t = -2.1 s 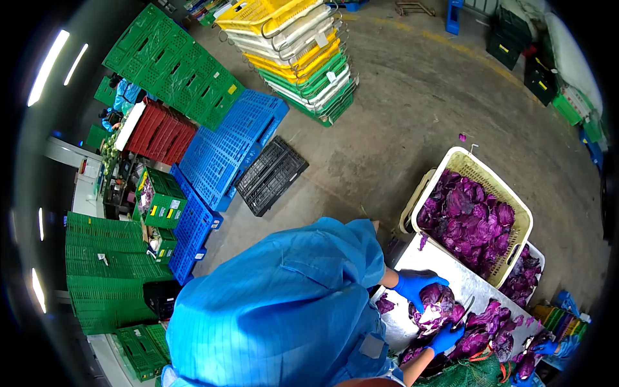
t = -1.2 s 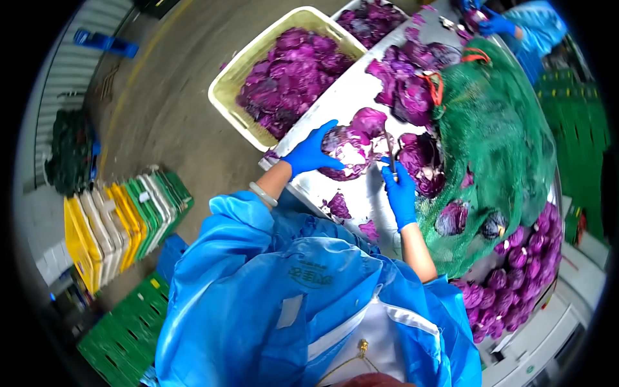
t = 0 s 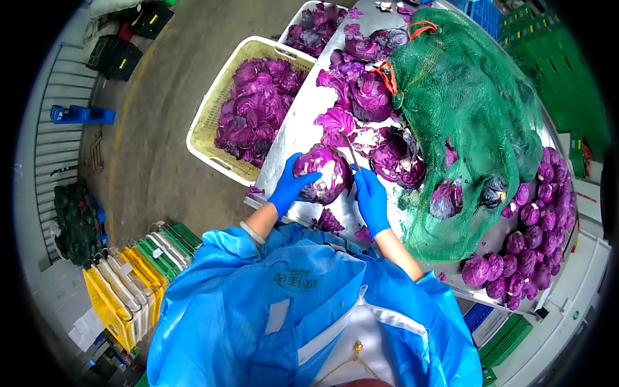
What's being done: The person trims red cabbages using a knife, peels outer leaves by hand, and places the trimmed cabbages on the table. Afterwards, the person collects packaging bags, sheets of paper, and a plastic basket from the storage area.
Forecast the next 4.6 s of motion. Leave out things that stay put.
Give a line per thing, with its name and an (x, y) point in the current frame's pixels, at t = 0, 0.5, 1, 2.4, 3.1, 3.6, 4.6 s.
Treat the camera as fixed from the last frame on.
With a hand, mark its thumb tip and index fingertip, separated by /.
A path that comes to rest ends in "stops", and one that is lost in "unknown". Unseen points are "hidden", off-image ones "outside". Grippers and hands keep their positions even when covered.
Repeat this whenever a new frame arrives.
curved knife with wooden handle: (352, 155) (350, 161) (357, 135) (373, 165) (394, 169) (380, 169) (378, 151)
large red cabbage: (321, 174) (331, 175) (327, 185) (342, 179) (361, 181) (351, 181) (328, 171)
left hand: (318, 177)/(302, 153) (342, 187)/(315, 152) (327, 201)/(305, 166) (344, 189)/(323, 165) (353, 212)/(347, 164) (352, 180)/(344, 156) (305, 166)/(326, 165)
right hand: (356, 175)/(356, 166) (355, 176)/(357, 162) (351, 148)/(361, 139) (372, 183)/(377, 171) (390, 178)/(395, 170) (362, 189)/(374, 179) (376, 163)/(378, 156)

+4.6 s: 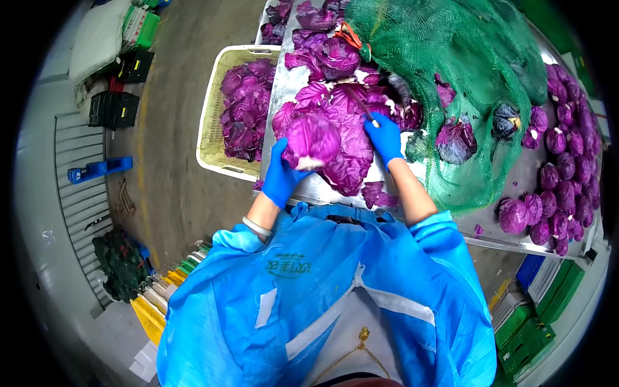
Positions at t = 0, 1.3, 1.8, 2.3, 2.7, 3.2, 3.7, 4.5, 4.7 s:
curved knife with wooden handle: (365, 109) (365, 108) (397, 109) (387, 138) (364, 111) (410, 107) (380, 116) (370, 115) (368, 115)
large red cabbage: (310, 141) (329, 142) (328, 139) (338, 143) (328, 121) (299, 105) (343, 147) stops
left hand: (284, 142)/(309, 137) (330, 165)/(312, 123) (331, 162)/(324, 108) (331, 174)/(336, 119) (302, 139)/(307, 109) (265, 114)/(303, 96) (342, 191)/(326, 110) (354, 161)/(332, 122) (345, 163)/(325, 123)
right hand: (365, 122)/(367, 115) (359, 126)/(371, 121) (397, 124)/(404, 112) (372, 147)/(380, 128) (355, 144)/(364, 122) (391, 132)/(421, 101) (379, 140)/(365, 137) (369, 139)/(367, 122) (371, 128)/(377, 119)

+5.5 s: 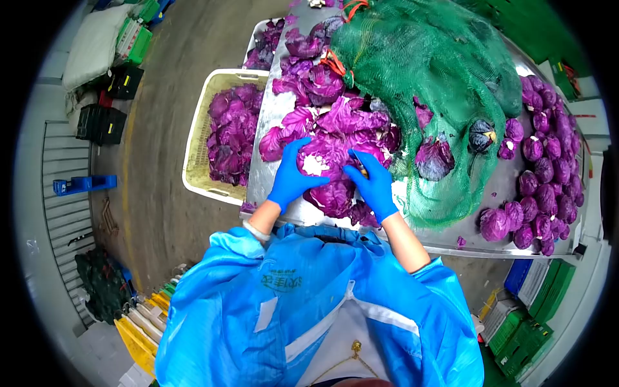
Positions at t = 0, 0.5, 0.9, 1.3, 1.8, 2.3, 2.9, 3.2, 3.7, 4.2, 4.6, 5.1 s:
curved knife with wooden handle: (354, 158) (362, 148) (385, 115) (403, 142) (370, 176) (354, 146) (496, 181) (489, 211) (520, 199) (570, 237) (560, 236) (577, 196)
large red cabbage: (321, 161) (321, 169) (309, 148) (302, 157) (338, 185) (349, 187) (405, 181) (424, 178) (508, 178) (583, 225) (569, 228) hidden
pile of bright purple cabbage leaves: (334, 131) (334, 131) (334, 131) (334, 131) (334, 131) (334, 131) (334, 131) (334, 131) (334, 131) (334, 131) (334, 131) (381, 171)
left hand: (327, 180)/(308, 139) (326, 180)/(308, 148) (305, 165)/(290, 127) (274, 150)/(311, 137) (307, 164)/(347, 157) (324, 177)/(342, 160) (380, 186)/(404, 159) (395, 183)/(433, 164) (499, 184)/(492, 171) (509, 221)/(508, 200) (488, 220)/(484, 204) (414, 185)/(411, 169)
right hand: (345, 171)/(352, 153) (365, 166)/(371, 159) (368, 138)/(370, 131) (381, 142)/(389, 129) (348, 182)/(364, 161) (341, 188)/(364, 149) (474, 183)/(491, 155) (475, 228)/(475, 211) (510, 208)/(522, 170) (583, 237)/(581, 228) (574, 229)/(569, 225) (574, 189)/(572, 177)

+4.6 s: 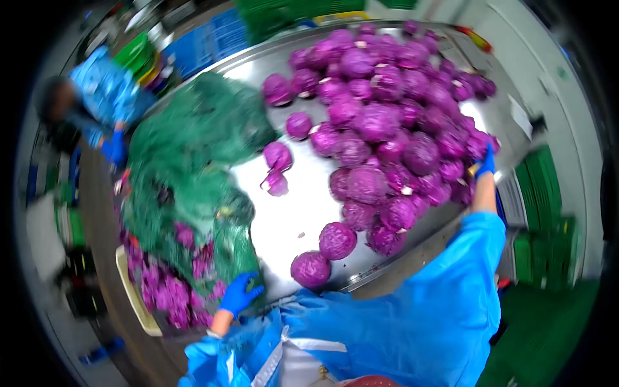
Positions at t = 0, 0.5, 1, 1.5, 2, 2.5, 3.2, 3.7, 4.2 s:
curved knife with wooden handle: (475, 168) (359, 170) (216, 230) (248, 187) (188, 253) (177, 299) (178, 295) hidden hidden
small dark red cabbage: (230, 212) (230, 212) (230, 212) (232, 207) (166, 269) (170, 309) (170, 300) stops
pile of bright purple cabbage leaves: (176, 298) (171, 297) (152, 285) (142, 287) stops
left hand: (262, 288)/(255, 274) (192, 296)/(177, 292) (173, 293)/(160, 284) (216, 225)/(211, 211) (163, 289)/(136, 261) (175, 312)/(158, 308) (174, 306)/(159, 295) (182, 305)/(164, 294) (178, 306)/(164, 293)
right hand: (487, 142)/(479, 144) (340, 169)/(331, 153) (218, 244)/(214, 240) (255, 207)/(251, 189) (189, 276)/(180, 249) (184, 306)/(178, 297) (184, 302)/(184, 297) (193, 297)/(194, 291) (195, 298)/(193, 292)

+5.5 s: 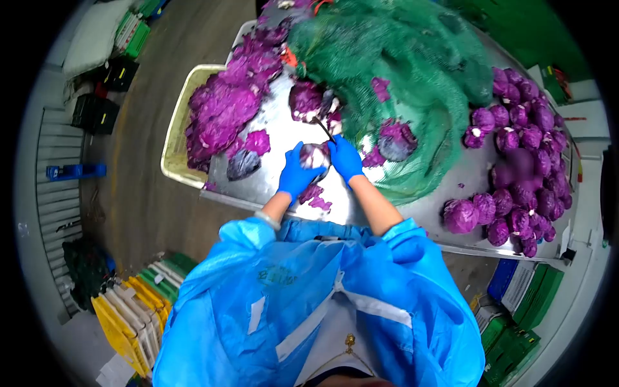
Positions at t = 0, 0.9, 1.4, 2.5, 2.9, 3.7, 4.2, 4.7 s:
curved knife with wooden handle: (327, 132) (315, 145) (320, 150) (319, 150) (313, 153) hidden hidden (327, 128)
small dark red cabbage: (313, 159) (309, 165) (305, 175) (310, 179) (294, 168) (297, 173) (311, 165) (319, 163)
left hand: (323, 170)/(300, 143) (312, 169)/(296, 146) (309, 193)/(294, 162) (321, 200)/(297, 165) (302, 175)/(279, 162) (308, 190)/(278, 159) (320, 175)/(297, 151) (326, 181)/(306, 152)
right hand: (328, 144)/(332, 138) (325, 163)/(323, 151) (318, 157)/(325, 148) (321, 162)/(328, 159) (312, 160)/(312, 147) (325, 145)/(331, 136) (329, 168)/(325, 152) (337, 140)/(335, 136)

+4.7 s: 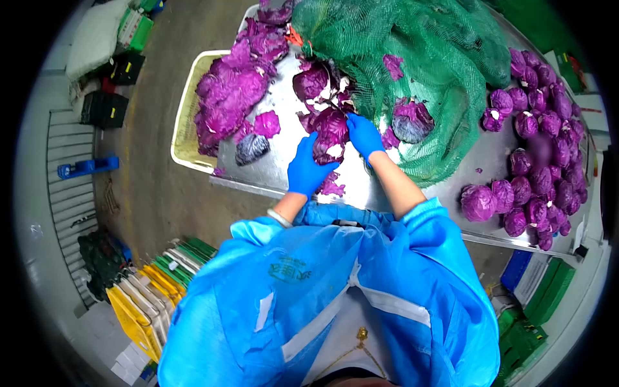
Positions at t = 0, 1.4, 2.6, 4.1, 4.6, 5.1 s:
curved knife with wooden handle: (338, 108) (365, 123) (338, 133) (461, 198) (564, 198) (442, 61)
small dark red cabbage: (329, 145) (288, 133) (321, 147) (458, 171) (574, 192) hidden
pile of dark purple cabbage leaves: (324, 120) (324, 120) (324, 120) (324, 120) (328, 125) (309, 61)
left hand: (337, 163)/(315, 133) (271, 148)/(280, 126) (327, 171)/(308, 121) (409, 173)/(411, 155) (352, 161)/(360, 140) (325, 53)/(324, 32)
right hand: (348, 120)/(346, 116) (366, 150)/(370, 132) (346, 152)/(349, 140) (474, 181)/(464, 173) (575, 194)/(573, 182) (431, 63)/(425, 56)

